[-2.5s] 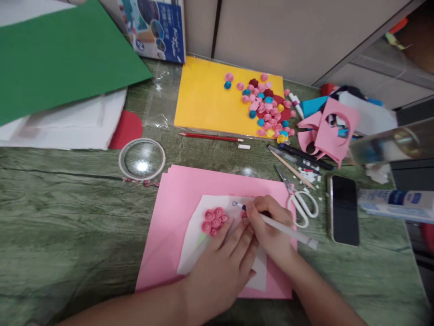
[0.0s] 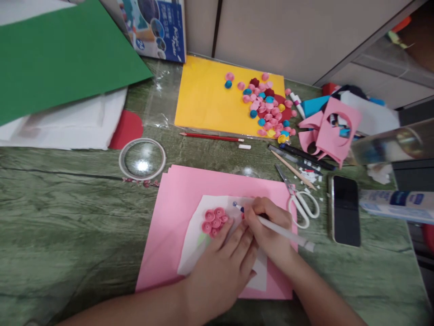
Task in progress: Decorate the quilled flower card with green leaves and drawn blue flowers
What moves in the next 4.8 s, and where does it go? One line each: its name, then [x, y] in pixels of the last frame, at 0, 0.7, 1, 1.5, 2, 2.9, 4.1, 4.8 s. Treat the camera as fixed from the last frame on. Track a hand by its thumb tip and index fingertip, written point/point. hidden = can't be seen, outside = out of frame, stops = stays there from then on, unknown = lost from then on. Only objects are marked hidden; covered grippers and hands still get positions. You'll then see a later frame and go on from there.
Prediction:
white marker with blue tip: [277, 228] [276, 228] [277, 227] [277, 228] [277, 227] [278, 194] [270, 198] [271, 199]
right hand: [247, 206]/[254, 222] [248, 206]/[254, 222] [248, 206]/[254, 221] [248, 205]/[255, 221] [248, 206]/[256, 222] [248, 189]/[262, 201] stops

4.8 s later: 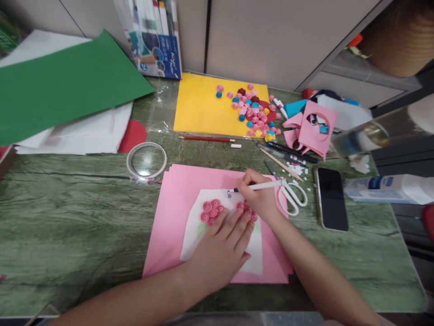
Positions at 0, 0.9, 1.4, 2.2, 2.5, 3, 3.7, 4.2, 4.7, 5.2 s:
white marker with blue tip: [258, 187] [260, 188] [264, 187] [262, 188] [263, 188] [265, 188] [268, 188] [262, 190] [264, 188] [268, 190]

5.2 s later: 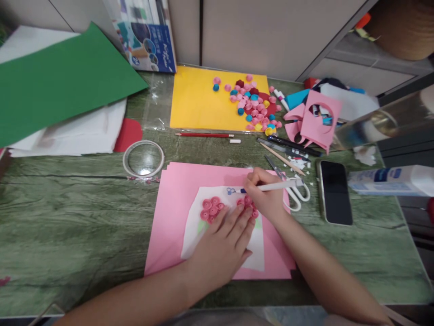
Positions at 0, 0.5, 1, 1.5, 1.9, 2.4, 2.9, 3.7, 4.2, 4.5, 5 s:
white marker with blue tip: [269, 187] [265, 190] [266, 190] [266, 191] [264, 191] [263, 190] [269, 185] [257, 182] [256, 184] [257, 184] [260, 182]
right hand: [246, 181]/[258, 193] [243, 184]/[254, 195] [245, 184]/[256, 195] [244, 186]/[257, 196] [242, 185]/[254, 196] [242, 187]/[255, 196] [246, 182]/[259, 192] [235, 180]/[247, 189] [234, 182]/[246, 189] [236, 182]/[248, 189] [238, 181]/[249, 189]

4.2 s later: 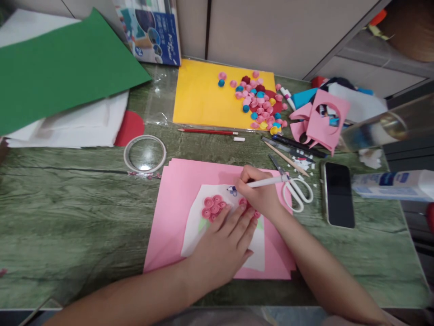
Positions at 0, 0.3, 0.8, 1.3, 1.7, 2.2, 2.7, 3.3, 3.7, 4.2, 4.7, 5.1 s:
white marker with blue tip: [260, 183] [261, 183] [264, 182] [260, 183] [259, 184] [261, 183] [264, 182] [261, 185] [262, 183] [267, 179] [267, 177] [270, 170]
right hand: [237, 180]/[249, 189] [239, 180]/[251, 189] [241, 180]/[252, 188] [238, 181]/[249, 189] [237, 182]/[250, 191] [239, 182]/[250, 190] [241, 181]/[253, 189] [238, 184]/[253, 192] [240, 184]/[254, 191] [243, 180]/[257, 187] [243, 180]/[257, 186] [246, 174]/[261, 179]

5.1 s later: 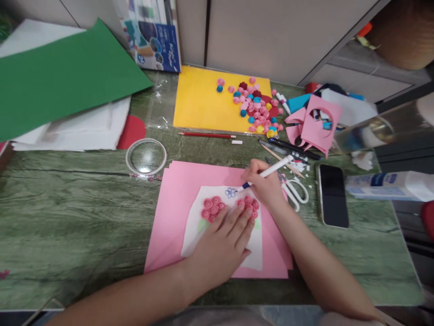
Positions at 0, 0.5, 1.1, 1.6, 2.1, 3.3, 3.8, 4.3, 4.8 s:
white marker with blue tip: [267, 172] [271, 171] [321, 216] [264, 222] [264, 225] [268, 228] stops
left hand: [251, 251]/[254, 219] [257, 267]/[259, 231] [254, 312]/[255, 269] [266, 295]/[259, 248] [267, 299]/[260, 253] [217, 205]/[216, 193] stops
right hand: [243, 175]/[258, 180] [255, 164]/[266, 174] [291, 204]/[300, 212] [240, 213]/[256, 226] [240, 214]/[254, 229] [242, 216]/[257, 233] stops

